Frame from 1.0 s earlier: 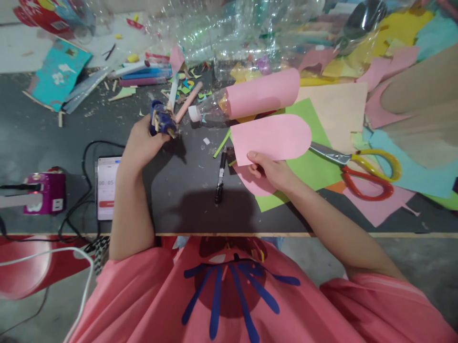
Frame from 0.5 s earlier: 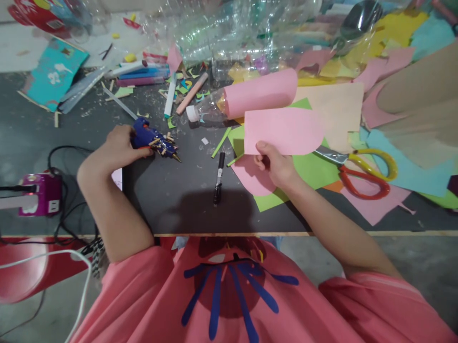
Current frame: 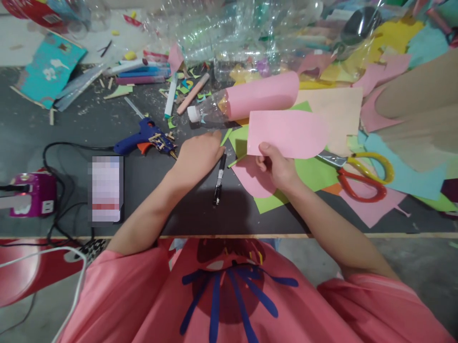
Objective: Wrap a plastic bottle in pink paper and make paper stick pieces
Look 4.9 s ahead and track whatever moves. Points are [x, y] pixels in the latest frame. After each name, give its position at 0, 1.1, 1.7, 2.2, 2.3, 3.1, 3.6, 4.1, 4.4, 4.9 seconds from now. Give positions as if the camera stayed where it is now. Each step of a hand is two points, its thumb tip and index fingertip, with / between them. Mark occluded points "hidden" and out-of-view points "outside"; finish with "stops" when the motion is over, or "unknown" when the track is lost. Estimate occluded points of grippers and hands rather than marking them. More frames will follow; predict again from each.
pink paper cutout with rounded end: [287, 134] [274, 145] [271, 147] [270, 147] [270, 147] [270, 148] [270, 149] [256, 147] [234, 158] [231, 181]
green rolled paper stick: [225, 139] [230, 147] [229, 149] [229, 149] [229, 149] [230, 148] [230, 149] [221, 140] [217, 136] [230, 160]
left hand: [221, 148]/[218, 145] [239, 151]/[227, 155] [239, 152]/[225, 157] [239, 152]/[225, 157] [239, 152]/[225, 158] [242, 155]/[225, 155] [241, 156]/[230, 153] [232, 148]/[219, 147] [229, 147]/[217, 142] [241, 166]/[234, 149]
right hand: [257, 139]/[262, 166] [246, 152]/[254, 180] [244, 154]/[252, 183] [241, 153]/[252, 182] [240, 154]/[252, 182] [241, 156]/[251, 184] [240, 157]/[249, 183] [279, 141]/[264, 155] [249, 154]/[253, 161] [243, 158]/[241, 158]

